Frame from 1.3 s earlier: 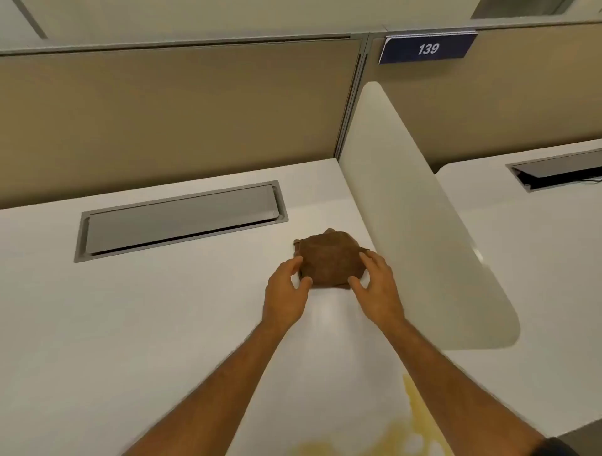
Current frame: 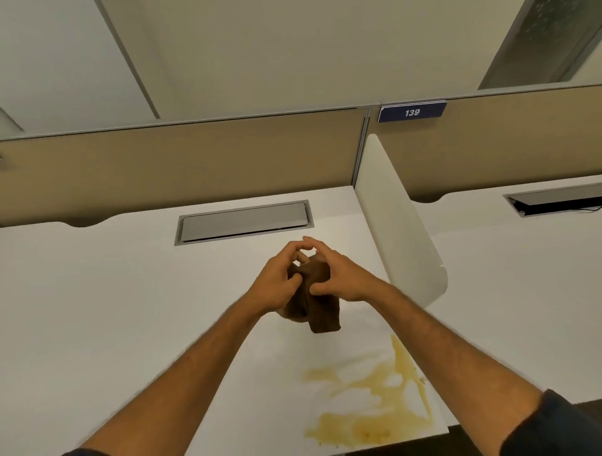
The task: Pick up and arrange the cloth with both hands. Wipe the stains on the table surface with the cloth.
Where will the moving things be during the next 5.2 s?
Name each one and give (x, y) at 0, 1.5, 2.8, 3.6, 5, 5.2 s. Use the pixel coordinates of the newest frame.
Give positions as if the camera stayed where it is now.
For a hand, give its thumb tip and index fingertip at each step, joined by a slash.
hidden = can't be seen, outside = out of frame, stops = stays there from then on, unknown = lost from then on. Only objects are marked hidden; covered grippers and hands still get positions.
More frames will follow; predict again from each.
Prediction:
brown cloth: (312, 294) (258, 419) (328, 427) (355, 407) (306, 375) (307, 404)
left hand: (296, 273)/(308, 250) (274, 386)/(271, 373) (299, 438)/(308, 410) (285, 394)/(291, 356) stops
right hand: (306, 287)/(302, 246) (279, 445)/(275, 398) (343, 435)/(324, 407) (371, 397)/(364, 388) (292, 395)/(300, 366) (292, 427)/(306, 396)

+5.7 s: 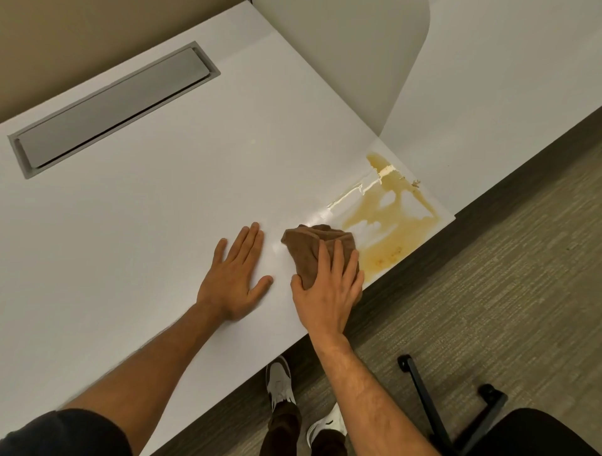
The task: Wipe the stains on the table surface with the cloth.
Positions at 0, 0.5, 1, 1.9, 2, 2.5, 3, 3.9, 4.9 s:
brown cloth: (320, 254) (301, 201) (305, 258) (336, 182) (339, 194) (300, 183) (283, 254) (359, 224) (365, 150)
left hand: (270, 272)/(259, 231) (270, 272)/(259, 231) (269, 271)/(259, 231) (269, 272)/(257, 231) (270, 273)/(258, 230) (270, 272)/(253, 229) (268, 270)/(248, 224) (317, 233)/(303, 192) (315, 232)/(303, 192)
right hand: (296, 277)/(323, 247) (284, 220)/(297, 191) (296, 283)/(296, 251) (334, 199)/(347, 178) (329, 207)/(344, 184) (283, 204)/(292, 175) (269, 275)/(260, 255) (354, 221)/(360, 205) (341, 163)/(362, 136)

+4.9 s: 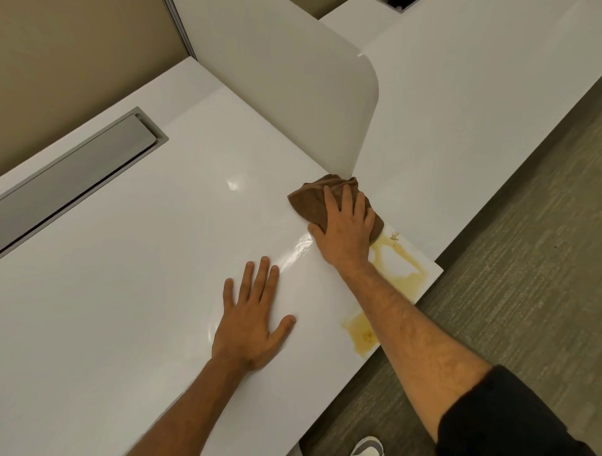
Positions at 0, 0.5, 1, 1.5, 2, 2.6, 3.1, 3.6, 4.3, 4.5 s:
brown cloth: (335, 207) (286, 243) (271, 292) (320, 237) (315, 230) (295, 215) (292, 277) (293, 345) (342, 309) (339, 309)
left hand: (292, 312)/(272, 265) (294, 312)/(274, 265) (292, 310)/(287, 285) (293, 313)/(272, 266) (292, 312)/(272, 266) (292, 312)/(271, 266) (277, 305)/(276, 269) (284, 310)/(268, 268) (277, 309)/(270, 267) (277, 307)/(270, 266)
right hand: (311, 224)/(329, 191) (282, 259)/(280, 232) (281, 300)/(282, 269) (317, 256)/(325, 225) (297, 248)/(321, 214) (286, 238)/(296, 202) (287, 297)/(294, 267) (288, 369)/(294, 334) (334, 335)/(350, 295) (323, 337)/(345, 298)

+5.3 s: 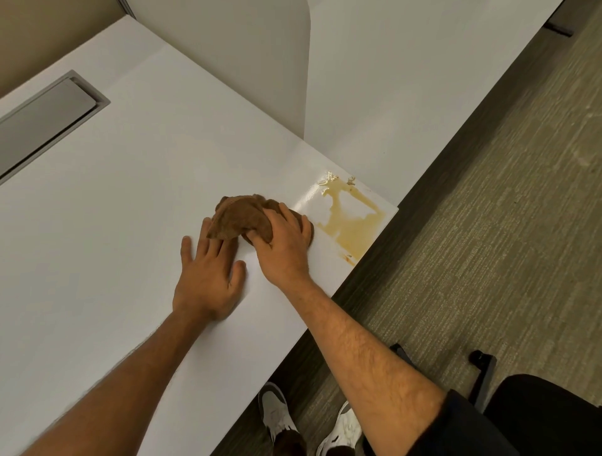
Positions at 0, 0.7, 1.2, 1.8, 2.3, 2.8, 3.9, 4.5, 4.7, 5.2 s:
brown cloth: (256, 220) (287, 266) (302, 236) (276, 239) (288, 307) (297, 227) (238, 182) (295, 259) (299, 283) (280, 320)
right hand: (248, 228)/(255, 215) (291, 273)/(294, 265) (295, 249)/(314, 224) (264, 257)/(270, 231) (281, 330)/(282, 308) (293, 243)/(301, 217) (226, 201)/(228, 176) (282, 286)/(290, 251) (286, 308)/(295, 274) (277, 335)/(286, 296)

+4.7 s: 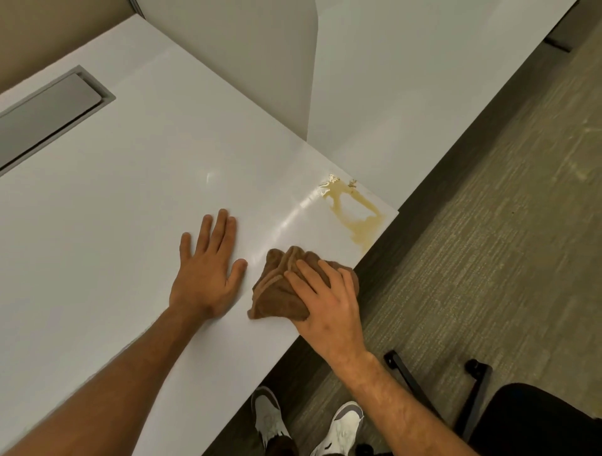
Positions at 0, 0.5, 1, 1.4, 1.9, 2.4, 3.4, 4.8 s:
brown cloth: (297, 283) (278, 318) (344, 237) (330, 228) (294, 208) (282, 262) (363, 202) (340, 213)
right hand: (284, 307)/(294, 274) (275, 333)/(285, 295) (324, 259)/(338, 223) (305, 243)/(325, 209) (276, 223)/(282, 194) (272, 285)/(267, 257) (354, 223)/(372, 191) (323, 225)/(338, 189)

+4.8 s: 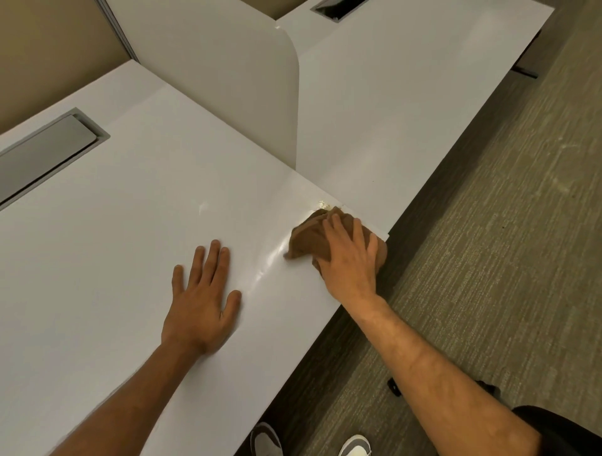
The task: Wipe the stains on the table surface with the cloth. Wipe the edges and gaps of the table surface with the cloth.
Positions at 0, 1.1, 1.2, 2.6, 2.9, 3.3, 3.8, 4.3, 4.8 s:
brown cloth: (331, 239) (275, 282) (285, 284) (264, 246) (316, 263) (331, 217) (267, 260) (286, 361) (364, 384)
left hand: (234, 290)/(222, 249) (241, 291)/(224, 249) (241, 292)/(224, 249) (241, 288)/(221, 247) (244, 291)/(218, 248) (240, 289)/(217, 248) (227, 283)/(214, 249) (229, 283)/(214, 248) (317, 327)/(314, 280)
right hand: (315, 251)/(328, 216) (265, 303)/(258, 274) (276, 303)/(269, 274) (244, 272)/(249, 242) (311, 290)/(309, 253) (313, 233)/(324, 207) (248, 288)/(248, 258) (280, 387)/(293, 346) (363, 368)/(372, 353)

